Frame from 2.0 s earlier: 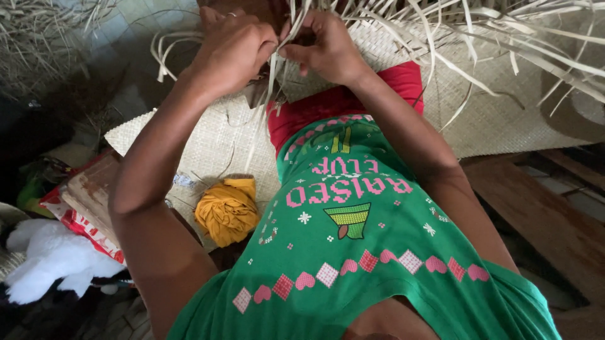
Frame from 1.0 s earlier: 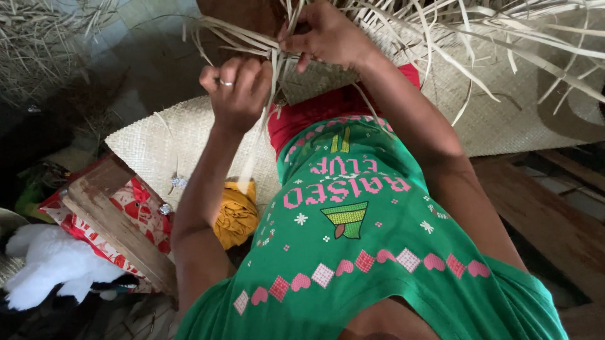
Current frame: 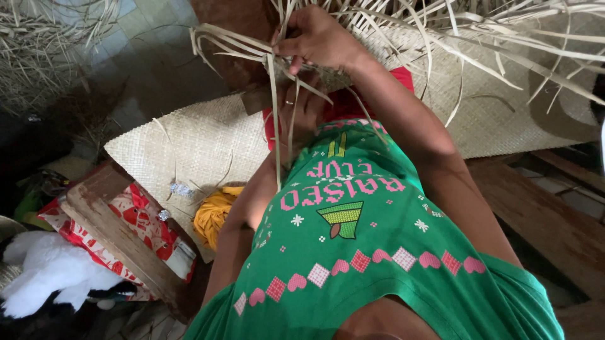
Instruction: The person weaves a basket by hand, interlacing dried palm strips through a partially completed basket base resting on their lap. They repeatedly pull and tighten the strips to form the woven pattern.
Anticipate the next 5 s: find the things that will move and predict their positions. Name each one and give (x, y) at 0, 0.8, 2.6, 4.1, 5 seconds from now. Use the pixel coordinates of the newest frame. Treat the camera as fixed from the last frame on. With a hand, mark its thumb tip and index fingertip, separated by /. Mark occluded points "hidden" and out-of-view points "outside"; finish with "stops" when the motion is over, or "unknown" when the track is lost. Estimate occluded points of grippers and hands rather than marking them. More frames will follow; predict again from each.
partly woven palm basket with loose strips: (376, 44) (370, 45) (348, 10) (348, 8) (352, 6)
left hand: (333, 107)/(324, 86) (196, 106)/(202, 100) outside (257, 16)/(257, 18) (251, 15)/(254, 19)
right hand: (271, 50)/(275, 50) (271, 67)/(273, 65) (252, 18)/(257, 13) (257, 13)/(260, 2) (253, 13)/(253, 11)

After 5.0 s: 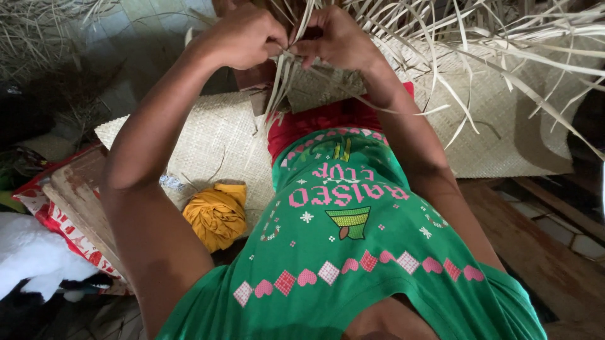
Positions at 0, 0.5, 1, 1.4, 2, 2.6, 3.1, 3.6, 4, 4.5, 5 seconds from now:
partly woven palm basket with loose strips: (384, 57) (383, 57) (383, 57) (371, 59) (381, 54) (382, 55) (379, 54) (381, 53) (377, 61) (384, 55) (381, 53)
left hand: (282, 50)/(284, 53) (283, 47)/(282, 54) (276, 41)/(279, 50) (262, 37)/(270, 45) (281, 39)/(286, 38) (283, 38)/(288, 40) (280, 35)/(289, 40) (288, 42)/(290, 38) (282, 40)/(288, 44) (292, 36)/(296, 34) (287, 32)/(293, 35)
right hand: (287, 50)/(286, 48) (288, 51)/(287, 47) (310, 34)/(307, 37) (282, 66)/(277, 65) (294, 30)/(278, 31) (289, 40)/(288, 40) (288, 33)/(285, 35) (290, 33)/(293, 39) (290, 35)/(288, 58) (319, 51)/(321, 52) (297, 37)/(307, 37)

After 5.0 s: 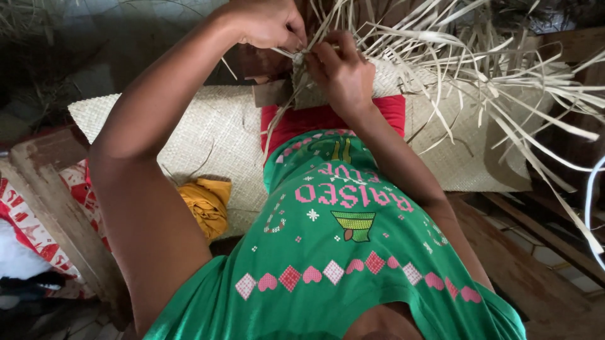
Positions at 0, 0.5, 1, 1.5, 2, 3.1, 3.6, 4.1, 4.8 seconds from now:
partly woven palm basket with loose strips: (382, 76) (386, 75) (386, 74) (385, 77) (382, 77) (378, 74) (377, 75) (383, 79) (395, 77)
left hand: (297, 45)/(301, 49) (297, 52)/(303, 51) (298, 56)/(301, 58) (297, 58)/(301, 59) (296, 55)/(299, 60) (295, 58)/(296, 60) (296, 56)/(295, 61) (293, 52)/(294, 59) (297, 49)/(288, 59)
right hand: (309, 51)/(319, 52) (314, 54)/(309, 52) (313, 55)/(306, 50) (309, 57)/(308, 56) (308, 61)/(312, 62) (310, 62)/(310, 58) (309, 66)/(307, 67) (310, 61)/(306, 66) (310, 63)/(308, 55)

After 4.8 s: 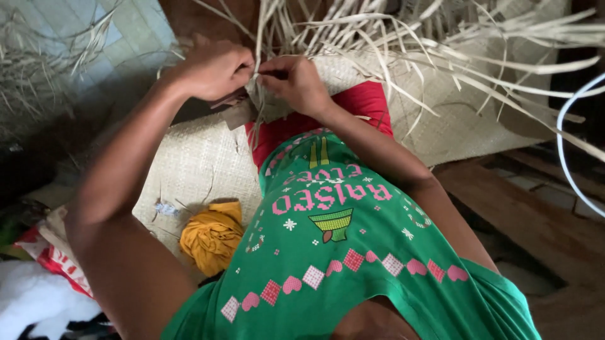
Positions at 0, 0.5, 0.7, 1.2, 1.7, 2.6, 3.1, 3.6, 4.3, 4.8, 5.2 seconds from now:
partly woven palm basket with loose strips: (348, 66) (338, 61) (336, 62) (345, 60) (342, 66) (345, 69) (339, 68) (337, 67) (340, 71) stops
left hand: (246, 69)/(241, 81) (246, 61)/(241, 67) (245, 61)/(240, 72) (235, 65)/(228, 76) (240, 67)/(236, 77) (246, 71)/(243, 77) (248, 69)/(244, 74) (242, 68)/(238, 76) (250, 68)/(249, 73) (245, 70)/(241, 81) (240, 74)/(235, 85)
right hand: (260, 78)/(257, 72) (249, 65)/(252, 71) (247, 67)/(253, 73) (288, 80)/(283, 81) (283, 85)/(284, 75) (271, 78)/(268, 69) (250, 64)/(251, 62) (249, 59)/(253, 58) (255, 60)/(257, 60) (254, 61)/(257, 61) (252, 67)/(255, 63)

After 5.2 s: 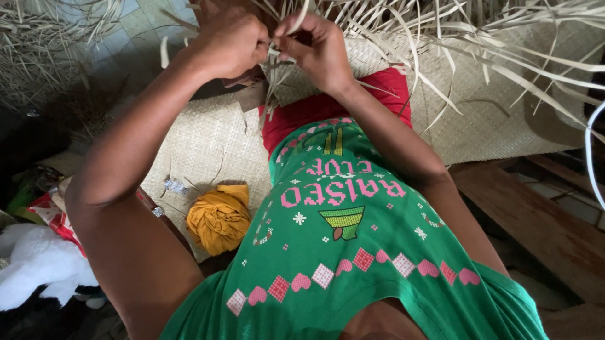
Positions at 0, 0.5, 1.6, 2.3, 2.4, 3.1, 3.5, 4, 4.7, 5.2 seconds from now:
left hand: (259, 47)/(252, 59) (263, 46)/(262, 54) (272, 47)/(271, 60) (277, 40)/(275, 52) (279, 42)/(274, 56) (275, 58)/(261, 60) (277, 56)/(277, 59) (279, 52)/(278, 60) (276, 52)/(274, 53) (280, 51)/(280, 51)
right hand: (273, 40)/(276, 35) (275, 74)/(270, 74) (278, 85)/(280, 89) (280, 72)/(276, 74) (275, 74)/(274, 77) (312, 17)/(307, 24) (305, 46)/(303, 64) (298, 51)/(295, 57) (288, 49)/(291, 52) (289, 76)/(283, 74)

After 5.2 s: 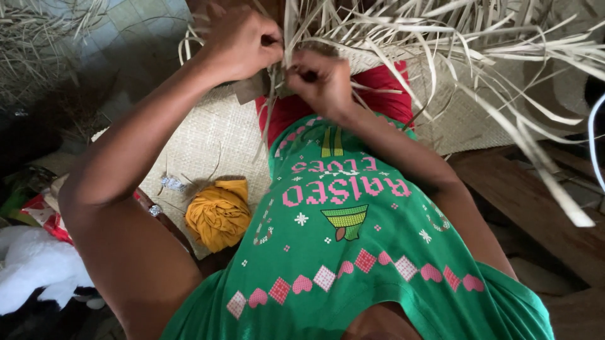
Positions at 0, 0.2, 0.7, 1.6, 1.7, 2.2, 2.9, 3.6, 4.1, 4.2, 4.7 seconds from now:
partly woven palm basket with loose strips: (363, 53) (365, 53) (365, 50) (369, 49) (368, 49) (382, 48) (380, 47) (381, 48) (367, 51) stops
left hand: (279, 46)/(279, 47) (277, 41)/(282, 50) (284, 42)/(279, 49) (290, 48)/(271, 59) (291, 49)/(280, 57) (278, 55)/(268, 60) (287, 54)/(265, 54) (287, 50)/(274, 53) (289, 43)/(283, 51) (291, 39)/(278, 47) (294, 42)/(272, 45)
right hand: (289, 73)/(283, 72) (288, 69)/(284, 64) (301, 82)/(291, 78) (291, 73)/(288, 77) (290, 79)/(289, 79) (323, 26)/(312, 26) (305, 52)/(302, 45) (299, 49)/(314, 24) (287, 88)/(283, 86) (286, 85)/(284, 81) (273, 139)/(265, 132)

